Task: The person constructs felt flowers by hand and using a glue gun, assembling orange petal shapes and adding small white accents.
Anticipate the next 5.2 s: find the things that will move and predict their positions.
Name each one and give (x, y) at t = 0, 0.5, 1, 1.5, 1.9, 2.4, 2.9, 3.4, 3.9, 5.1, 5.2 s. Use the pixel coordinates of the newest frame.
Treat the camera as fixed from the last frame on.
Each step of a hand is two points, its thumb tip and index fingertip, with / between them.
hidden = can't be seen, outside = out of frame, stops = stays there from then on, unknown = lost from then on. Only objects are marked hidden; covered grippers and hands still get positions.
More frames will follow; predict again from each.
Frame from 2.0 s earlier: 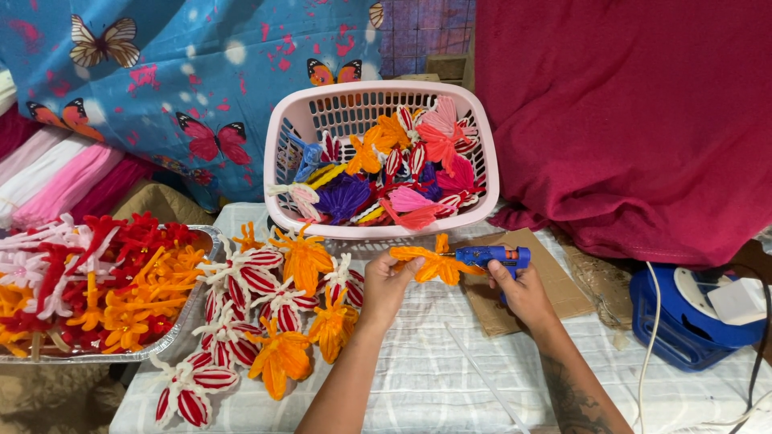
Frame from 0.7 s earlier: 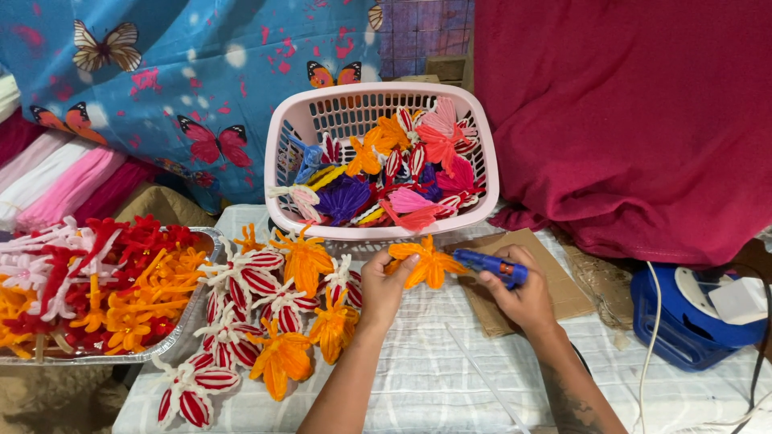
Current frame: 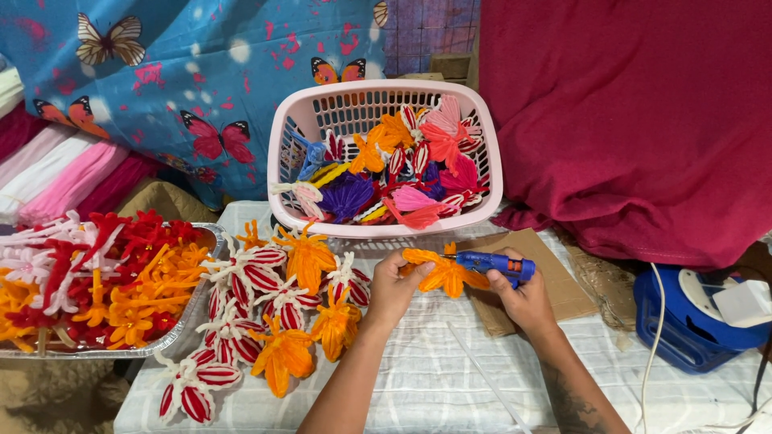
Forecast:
orange pipe-cleaner flower: (446, 269) (446, 269) (443, 266) (439, 264) (435, 261) (429, 257) (424, 255) (438, 263) (431, 256) stops
blue glue gun: (497, 264) (495, 264) (500, 264) (498, 261) (496, 263) (484, 272) (496, 285) (531, 280) (521, 286) stops
left hand: (433, 265)/(426, 253) (433, 263)/(426, 254) (428, 261)/(423, 250) (424, 258)/(421, 247) (422, 256)/(417, 245) (423, 253)/(417, 245) (403, 245)/(399, 241) (411, 254)/(407, 245) (399, 250)/(397, 241) (420, 253)/(421, 244) (424, 257)/(422, 247)
right hand: (490, 267)/(490, 271) (488, 269)/(488, 269) (489, 269)/(489, 268) (487, 267)/(489, 267) (487, 270)/(492, 268) (470, 280)/(490, 273) (490, 300)/(502, 280) (526, 298)/(543, 269) (466, 274)/(468, 240) (440, 255)/(443, 241) (440, 256)/(445, 241)

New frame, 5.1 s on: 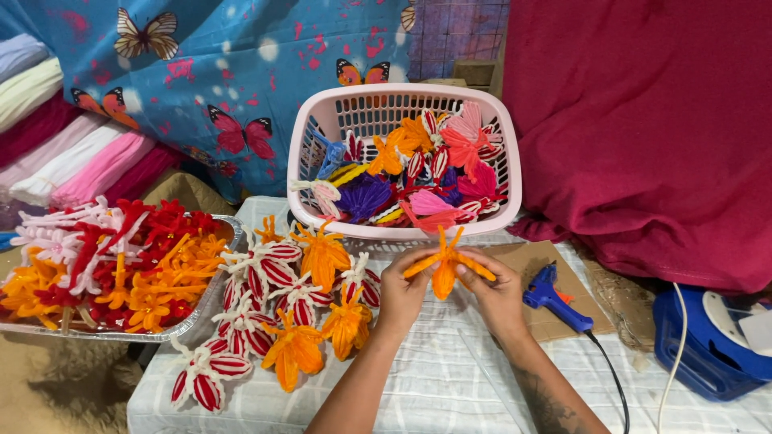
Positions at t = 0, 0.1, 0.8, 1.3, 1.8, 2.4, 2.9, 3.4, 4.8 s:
left hand: (437, 258)/(439, 249) (442, 263)/(440, 252) (445, 258)/(441, 252) (447, 266)/(442, 269) (444, 265)/(440, 263) (432, 271)/(443, 259) (436, 276)/(442, 259) (436, 278)/(443, 258) (431, 274)/(444, 259)
right hand: (457, 261)/(461, 248) (458, 262)/(463, 248) (466, 256)/(465, 247) (464, 261)/(464, 252) (458, 267)/(456, 262) (462, 272)/(455, 258) (463, 274)/(453, 260) stops

